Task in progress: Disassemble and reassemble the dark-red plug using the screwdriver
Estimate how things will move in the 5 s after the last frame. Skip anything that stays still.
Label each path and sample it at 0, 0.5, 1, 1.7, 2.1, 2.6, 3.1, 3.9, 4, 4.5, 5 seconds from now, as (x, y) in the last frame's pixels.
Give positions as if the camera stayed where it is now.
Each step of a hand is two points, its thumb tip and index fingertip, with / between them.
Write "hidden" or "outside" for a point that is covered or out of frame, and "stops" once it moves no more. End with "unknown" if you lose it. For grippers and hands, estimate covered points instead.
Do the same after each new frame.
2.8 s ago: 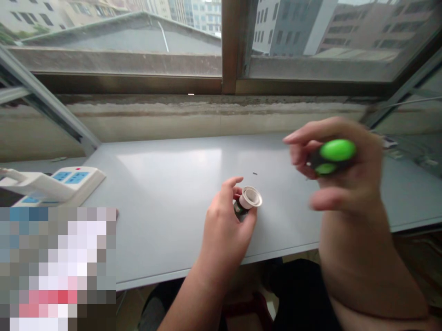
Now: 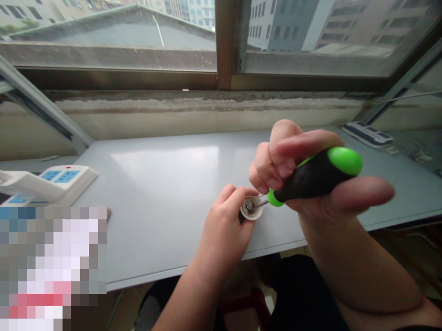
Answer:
green and black screwdriver: (309, 178) (300, 173) (387, 149) (272, 161) (267, 162) (273, 152) (273, 160) (274, 157) (274, 157) (274, 157) hidden
white round socket ring: (251, 208) (252, 206) (247, 201) (259, 166) (260, 169) (261, 167) (261, 167) hidden hidden hidden hidden
dark-red plug shell half: (242, 217) (243, 217) (238, 212) (240, 198) (240, 199) (240, 198) (237, 198) (234, 196) (234, 197) (233, 193) (237, 195)
dark-red plug shell half: (240, 214) (240, 214) (235, 208) (234, 202) (234, 203) (235, 201) (231, 200) (227, 199) (227, 199) (227, 197) (230, 195)
pair of metal plug prongs: hidden hidden hidden (247, 186) (247, 189) (255, 197) (252, 201) (245, 208) (245, 208) (249, 202) hidden
left hand: (249, 212)/(259, 200) (250, 210)/(257, 199) (244, 208)/(241, 182) (244, 203)/(237, 183) (243, 204)/(241, 193) (243, 203)/(240, 191) (243, 203)/(240, 192) (248, 200)/(234, 188) (246, 199)/(233, 187) (247, 198)/(228, 182) (250, 202)/(235, 185)

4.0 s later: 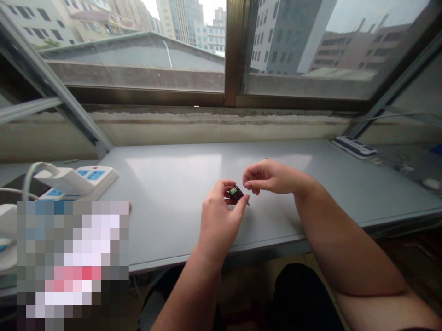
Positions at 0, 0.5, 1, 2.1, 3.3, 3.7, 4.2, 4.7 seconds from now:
dark-red plug shell half: (238, 194) (238, 192) (242, 190) (243, 187) (245, 182) (243, 179) (245, 171) (243, 173)
dark-red plug shell half: (233, 196) (232, 194) (237, 190) (237, 187) (232, 186) (230, 189) (219, 186) (221, 191)
small green switch module: (233, 191) (231, 191) (241, 184) (241, 181) (232, 179) (234, 184) (244, 186) (244, 186)
left hand: (249, 195)/(238, 186) (250, 193)/(234, 181) (252, 196)/(240, 182) (254, 194)/(242, 179) (245, 192)/(232, 178) (241, 194)/(233, 179) (227, 191)/(221, 175) (228, 192)/(227, 182)
right hand: (245, 188)/(246, 190) (246, 187)/(245, 189) (246, 201)/(240, 186) (245, 190)/(239, 187) (242, 176)/(234, 177) (241, 176)/(234, 175) (245, 182)/(235, 171) (243, 180)/(237, 168)

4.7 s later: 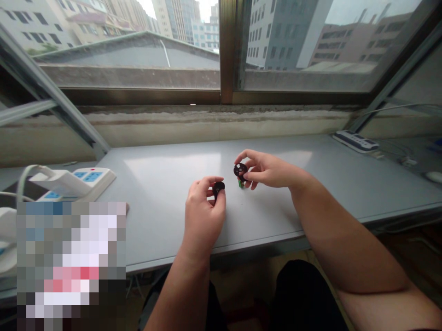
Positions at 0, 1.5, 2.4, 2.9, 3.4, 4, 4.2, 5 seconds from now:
dark-red plug shell half: (240, 171) (248, 161) (240, 169) (234, 167) (233, 168) hidden hidden (241, 169)
dark-red plug shell half: (218, 189) (226, 182) (226, 183) (224, 184) (228, 181) (229, 171) (228, 172) (244, 156)
pair of metal plug prongs: hidden (220, 190) (220, 190) (219, 191) (221, 185) (219, 178) (218, 179) (222, 183)
left hand: (226, 191)/(224, 180) (227, 191)/(225, 186) (228, 192)/(225, 186) (227, 191)/(224, 187) (229, 188)/(223, 179) (221, 181)/(217, 174) (220, 180)/(216, 175) (224, 181)/(221, 185)
right hand: (240, 178)/(235, 166) (250, 165)/(241, 161) (244, 174)/(235, 157) (240, 172)/(241, 169) (239, 170)/(239, 169) (231, 181)/(223, 166) (230, 186)/(221, 167) (245, 164)/(240, 155)

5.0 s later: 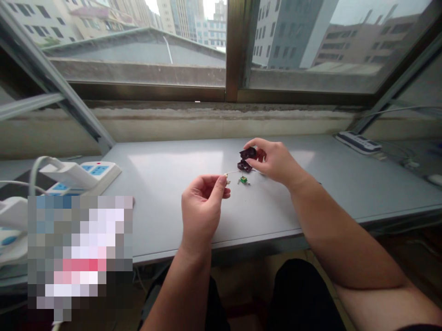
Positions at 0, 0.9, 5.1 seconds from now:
dark-red plug shell half: (248, 154) (240, 160) (227, 168)
pair of metal plug prongs: (227, 178) (231, 191) (226, 189)
left hand: (229, 176)/(225, 181) (226, 187)/(226, 187) unknown
right hand: (249, 161)/(244, 152) (247, 163)/(235, 156) (235, 161)/(231, 163)

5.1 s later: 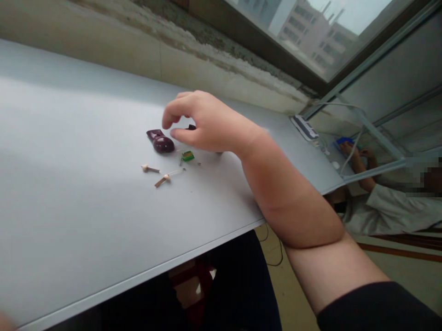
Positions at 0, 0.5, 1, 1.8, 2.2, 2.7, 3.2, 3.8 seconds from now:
dark-red plug shell half: (191, 128) (191, 128) (191, 128) (191, 128) (190, 140) (182, 122) (137, 93) (148, 99)
dark-red plug shell half: (160, 141) (160, 142) (221, 109) (207, 109) (143, 135) (138, 137) stops
right hand: (176, 131)/(168, 133) (161, 147)/(154, 145) (220, 122)/(216, 112) (204, 97)/(199, 96) (194, 138)/(188, 132) (187, 118)/(187, 118) (177, 171)/(170, 168) (177, 164)/(175, 170)

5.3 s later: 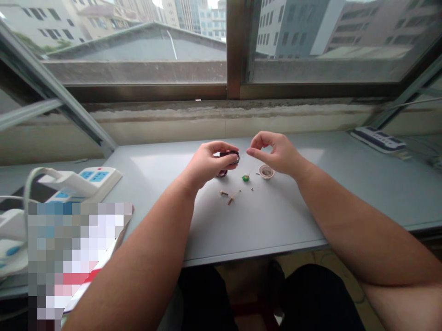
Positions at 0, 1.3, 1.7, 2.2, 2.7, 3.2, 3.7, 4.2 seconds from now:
small green switch module: (246, 177) (245, 154) (242, 156) stops
right hand: (247, 153)/(252, 152) (243, 163)/(246, 152) (241, 163)/(238, 154) (240, 163)/(239, 153) (241, 163)/(244, 159) stops

